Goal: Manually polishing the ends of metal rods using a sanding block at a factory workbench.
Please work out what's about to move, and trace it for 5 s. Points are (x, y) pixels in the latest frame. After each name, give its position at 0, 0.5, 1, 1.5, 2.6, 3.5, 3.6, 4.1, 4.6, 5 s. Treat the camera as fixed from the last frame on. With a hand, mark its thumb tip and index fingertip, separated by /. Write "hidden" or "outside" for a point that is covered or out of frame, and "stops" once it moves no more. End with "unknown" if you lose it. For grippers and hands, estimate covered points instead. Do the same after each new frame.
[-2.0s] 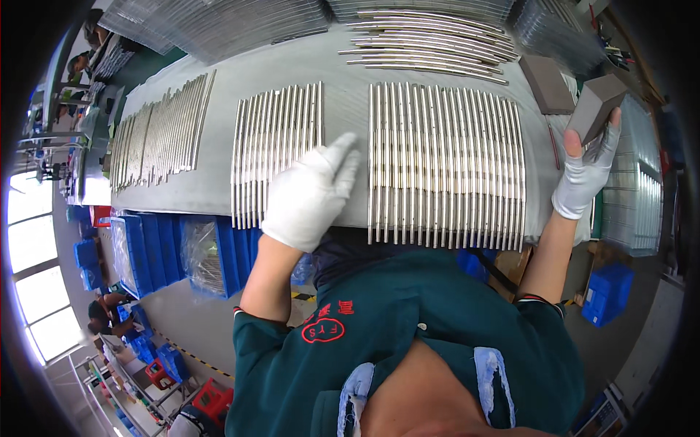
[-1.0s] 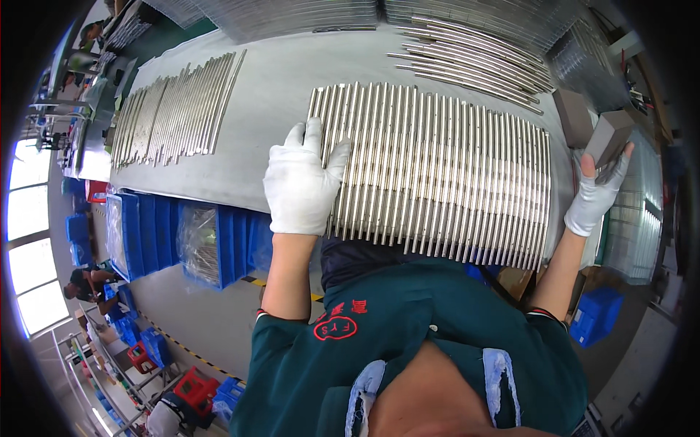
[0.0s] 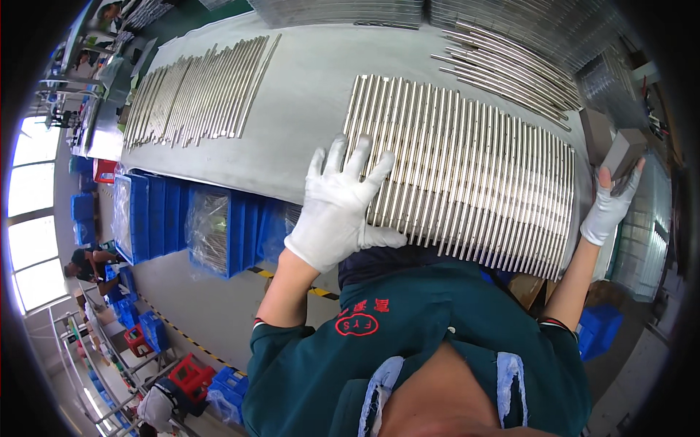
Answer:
grey-brown sanding block: (625, 152) (627, 156) (624, 152) (623, 151) (632, 163) (643, 182) (641, 179) (609, 139) (541, 76) (553, 102)
row of shiny metal rods: (463, 172) (461, 168) (459, 170) (458, 175) (441, 173) (447, 170) (448, 170) (445, 169) (444, 168) (437, 169)
left hand: (401, 244)/(388, 152) (408, 221)/(393, 139) (432, 231)/(417, 145) (454, 234)/(439, 145) (516, 286)/(547, 221) (535, 288)/(566, 235) (529, 287)/(560, 233) (478, 268)/(507, 214) (415, 243)/(420, 193) (446, 237)/(473, 209)
right hand: (603, 162)/(638, 159) (606, 165)/(639, 161) (605, 163)/(638, 158) (600, 163)/(636, 157) (604, 170)/(646, 172) (611, 182)/(658, 198) (608, 180)/(655, 192) (584, 148)/(632, 137) (537, 113)/(554, 57) (566, 240)/(588, 177)

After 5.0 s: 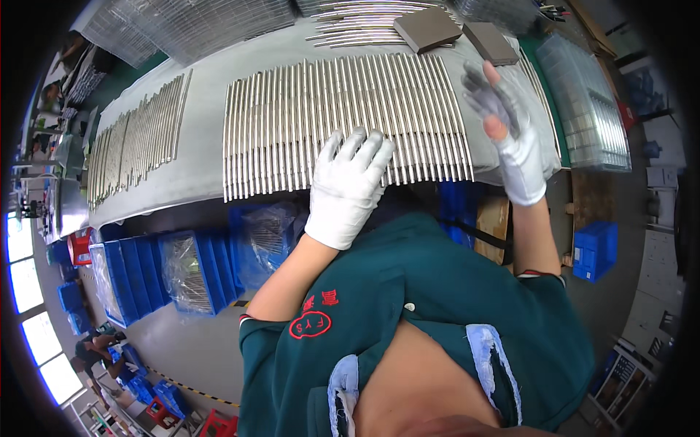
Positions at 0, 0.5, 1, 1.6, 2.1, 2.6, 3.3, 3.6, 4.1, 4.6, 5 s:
row of shiny metal rods: (345, 122) (351, 118) (350, 119) (350, 121) (354, 120) (354, 131) (365, 135) (368, 126) (367, 120) stops
small bunch of metal rods: hidden (395, 109) (515, 129) (507, 101) (510, 102) (509, 104) (512, 101) (517, 102) (520, 97) (519, 101) (452, 99)
left hand: (380, 183)/(390, 143) (419, 189)/(434, 163) (468, 199)/(480, 147) (394, 171)/(368, 104) (469, 210)/(477, 145) (361, 169)/(338, 111) (272, 152)/(237, 118) (326, 151)/(292, 107) (319, 206)/(280, 138) (304, 200)/(300, 155) (307, 191)/(307, 158)
right hand: (479, 119)/(481, 65) (425, 116)/(399, 120) (520, 129)/(501, 101) (515, 98)/(492, 77) (524, 100)/(497, 81) (525, 100)/(495, 82) (524, 100)/(495, 82) (527, 100)/(500, 82) (531, 99)/(503, 82) (530, 95)/(504, 80) (456, 95)/(425, 85)

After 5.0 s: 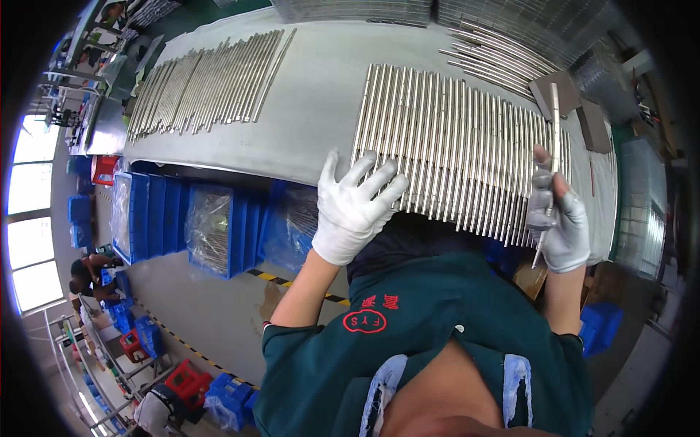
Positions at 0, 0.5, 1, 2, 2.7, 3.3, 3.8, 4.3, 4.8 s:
small bunch of metal rods: (552, 175) (473, 174) (436, 174) (421, 174) (403, 148) (422, 136) (422, 130) (421, 135) (420, 136)
left hand: (386, 206)/(402, 177) (393, 200)/(411, 177) (442, 255)/(449, 215) (366, 207)/(386, 187) (371, 232)/(380, 216) (415, 215)/(429, 212) (420, 215)/(432, 211) (422, 220)/(438, 218) (422, 221)/(439, 220)
right hand: (559, 175)/(533, 149) (479, 172)/(449, 155) (447, 173)/(420, 163) (422, 170)/(399, 155) (394, 166)/(380, 143) (411, 176)/(399, 146) (413, 178)/(403, 147) (413, 175)/(405, 146) (411, 174)/(405, 141)

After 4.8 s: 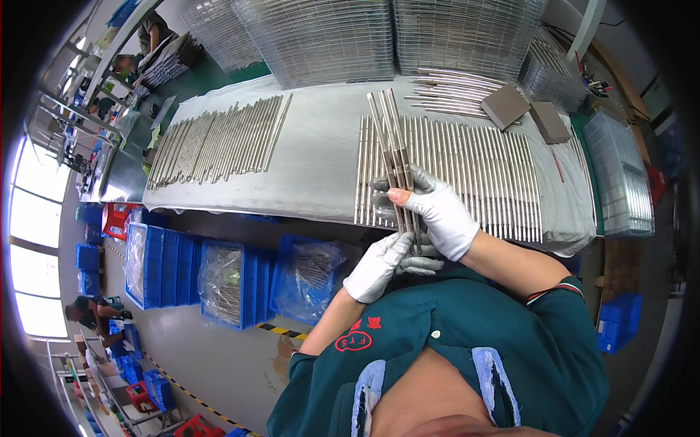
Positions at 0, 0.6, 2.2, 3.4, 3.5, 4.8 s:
small bunch of metal rods: (396, 166) (426, 171) (406, 222) hidden hidden hidden
single shiny metal rod: hidden (331, 152) (344, 168) stops
left hand: (409, 235)/(426, 236) (335, 215)/(349, 226) (350, 199)/(372, 203) (281, 212)/(278, 194) (281, 212)/(278, 194) (289, 229)/(294, 197)
right hand: (391, 193)/(385, 172) (419, 185)/(403, 162) (459, 250)/(451, 207) (571, 58)/(577, 62) (575, 56)/(580, 58) (623, 222)/(628, 219)

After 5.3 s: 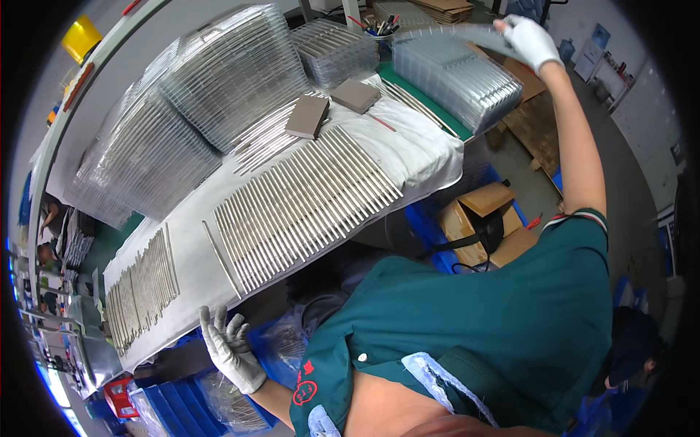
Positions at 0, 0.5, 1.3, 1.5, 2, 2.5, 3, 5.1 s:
grey-brown sanding block: (307, 116) (307, 116) (307, 116) (307, 116) (307, 116) (307, 116) (307, 116) (390, 38)
row of shiny metal rods: (303, 206) (303, 206) (303, 206) (303, 206) (303, 206) (303, 206) (301, 211) (309, 222)
clear plastic tray: (459, 38) (360, 7) (326, 43) (331, 55) stops
left hand: (208, 332)/(202, 310) (211, 330)/(203, 310) (211, 313)/(207, 300) (213, 317)/(208, 306) (200, 334)/(195, 322) (220, 262)/(208, 259) (240, 252)/(224, 248) (417, 217)/(407, 177)
right hand: (491, 29)/(500, 31) outside (352, 32)/(358, 40) (342, 29)/(344, 18) (340, 49)/(330, 41) (343, 190)/(318, 171) (326, 112)/(320, 82) (416, 57)/(395, 43)

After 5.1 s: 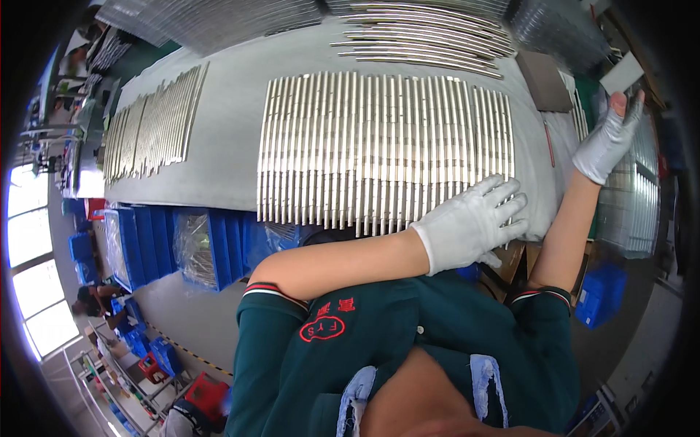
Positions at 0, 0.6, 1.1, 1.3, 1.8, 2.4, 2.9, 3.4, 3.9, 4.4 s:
grey-brown sanding block: (621, 76) (575, 55) (425, 59) (412, 6) (419, 23) stops
grey-brown sanding block: (545, 81) (545, 81) (545, 81) (545, 81) (540, 64) (346, 176) (350, 151) (251, 163) (245, 170) (255, 179)
single shiny metal rod: (261, 150) (261, 150) (272, 142) (266, 140) (277, 153) (274, 159) (280, 154) (296, 158) stops
left hand: (494, 263)/(523, 221) (452, 257)/(466, 178) (264, 187)/(282, 204) (266, 184)/(282, 206) (277, 200)/(294, 216) (269, 187)/(283, 207) (274, 191)/(291, 200) (286, 193)/(298, 196) (286, 196)/(296, 193) (288, 194)/(291, 189)
right hand: (620, 112)/(622, 87) (569, 70)/(595, 59) (434, 96)/(439, 35) (404, 32)/outside (533, 76)/(552, 55) (416, 160)/(352, 111) (383, 167)/(354, 111) (311, 165)/(262, 153) (310, 163)/(257, 147) (319, 175)/(268, 153)

